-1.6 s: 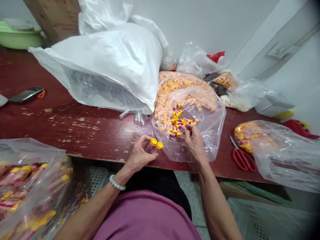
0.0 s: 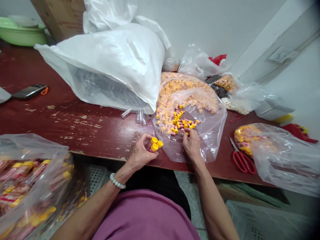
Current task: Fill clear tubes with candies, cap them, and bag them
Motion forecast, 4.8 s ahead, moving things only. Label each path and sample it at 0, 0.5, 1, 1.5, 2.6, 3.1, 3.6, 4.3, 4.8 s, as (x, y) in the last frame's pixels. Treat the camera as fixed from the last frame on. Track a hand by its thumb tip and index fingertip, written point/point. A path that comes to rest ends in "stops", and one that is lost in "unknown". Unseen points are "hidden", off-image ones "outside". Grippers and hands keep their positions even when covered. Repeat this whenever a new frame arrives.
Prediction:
bunch of clear tubes with yellow caps: (154, 145) (157, 149) (154, 154) (149, 148) hidden hidden hidden hidden hidden
bunch of clear tubes with yellow caps: (141, 117) (141, 117) (141, 117) (141, 117) (141, 117) (138, 115) (137, 121) (130, 120) (130, 124)
left hand: (159, 153)/(154, 141) (161, 157)/(160, 146) (162, 160)/(158, 150) (158, 162)/(157, 146) outside (112, 121)/(116, 111) (127, 119)/(128, 117) (124, 125)/(122, 121) (129, 128)/(134, 118)
right hand: (184, 132)/(183, 129) (162, 150)/(161, 134) (147, 171)/(148, 145) (149, 163)/(150, 142) (146, 150)/(142, 142) (135, 117)/(144, 112) (146, 123)/(144, 121) (135, 118)/(134, 116) (130, 121)/(129, 118)

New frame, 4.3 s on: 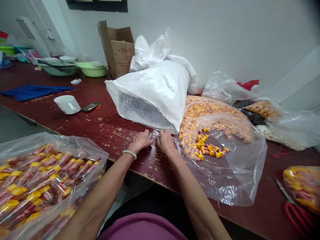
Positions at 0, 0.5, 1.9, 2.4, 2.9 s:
bunch of clear tubes with yellow caps: (154, 137) (155, 141) (161, 148) (156, 147) (165, 157)
left hand: (150, 141)/(148, 137) (156, 145)/(160, 137) (165, 160)/(165, 146) (167, 154)/(161, 144) (174, 166)/(172, 153)
right hand: (161, 137)/(159, 134) (157, 139)/(157, 136) (165, 156)/(161, 138) (206, 155)/(201, 150) (207, 157)/(204, 152)

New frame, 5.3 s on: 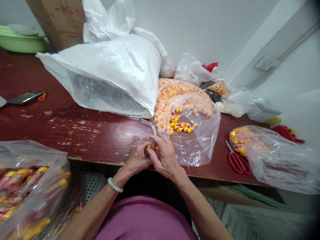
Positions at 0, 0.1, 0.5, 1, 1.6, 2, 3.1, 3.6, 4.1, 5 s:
bunch of clear tubes with yellow caps: (150, 150) (147, 147) (143, 142) (150, 145) (144, 143) (144, 141) (141, 145) (107, 151) hidden hidden
left hand: (153, 157)/(154, 150) (151, 156)/(152, 147) (151, 152)/(147, 143) (154, 153)/(154, 145) (151, 151)/(149, 143) (150, 149)/(148, 140) (152, 157)/(151, 150) (112, 165)/(109, 152) unknown
right hand: (151, 152)/(149, 138) (159, 144)/(157, 134) (171, 131)/(171, 130) (158, 147)/(155, 138) (172, 136)/(170, 131) (181, 129)/(182, 129) (141, 166)/(146, 139) (122, 171)/(128, 139) (137, 159)/(134, 148) (149, 139)/(145, 131)

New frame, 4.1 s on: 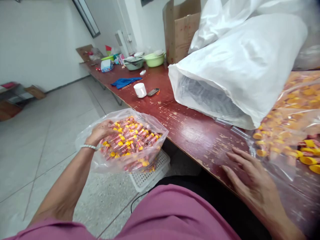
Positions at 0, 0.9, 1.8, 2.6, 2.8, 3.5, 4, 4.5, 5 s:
bunch of clear tubes with yellow caps: hidden (235, 130) (235, 127) (227, 137) (231, 138) (233, 141) (243, 161) (250, 169) (238, 153)
right hand: (230, 167)/(229, 154) (248, 154)/(243, 141) (243, 139)/(238, 134) (278, 155)/(272, 144) outside outside (285, 179)/(284, 168) (275, 166)/(279, 157) outside

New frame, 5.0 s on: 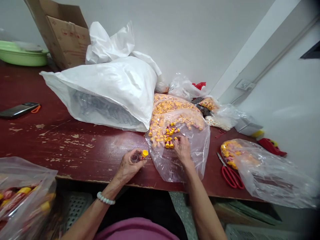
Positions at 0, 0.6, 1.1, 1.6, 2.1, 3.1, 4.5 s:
bunch of clear tubes with yellow caps: (138, 157) (148, 159) (146, 161) (141, 156) (145, 160) (134, 160) outside
left hand: (148, 160)/(145, 157) (149, 164)/(152, 159) (147, 166)/(149, 162) (146, 163)/(144, 159) (148, 165)/(150, 161) (146, 172)/(148, 165) outside
right hand: (174, 139)/(175, 139) (156, 158)/(150, 152) (157, 166)/(146, 154) (177, 140)/(176, 141) (148, 156)/(148, 155) (136, 179)/(140, 153) (122, 170)/(122, 159)

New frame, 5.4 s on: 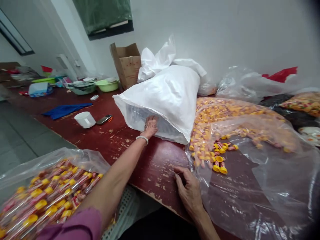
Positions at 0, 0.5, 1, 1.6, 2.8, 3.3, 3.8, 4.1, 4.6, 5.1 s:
bunch of empty clear tubes: hidden hidden hidden (179, 160) (165, 154) (167, 155) (167, 156) (168, 151) (165, 149) (163, 154)
left hand: (154, 127)/(158, 118) (160, 127)/(166, 122) (162, 133)/(167, 129) (171, 160)/(177, 151) (161, 164)/(155, 142) (160, 169)/(157, 154) (155, 167)/(159, 158) (160, 150)/(157, 146) (159, 153)/(160, 147) (168, 162)/(166, 145)
right hand: (177, 174)/(174, 169) (179, 173)/(174, 168) (180, 174)/(175, 169) (182, 172)/(182, 161) (177, 160)/(176, 151) (181, 162)/(176, 156) (179, 158)/(181, 154) (183, 154)/(179, 148) (174, 150)/(170, 143) (160, 157)/(171, 143)

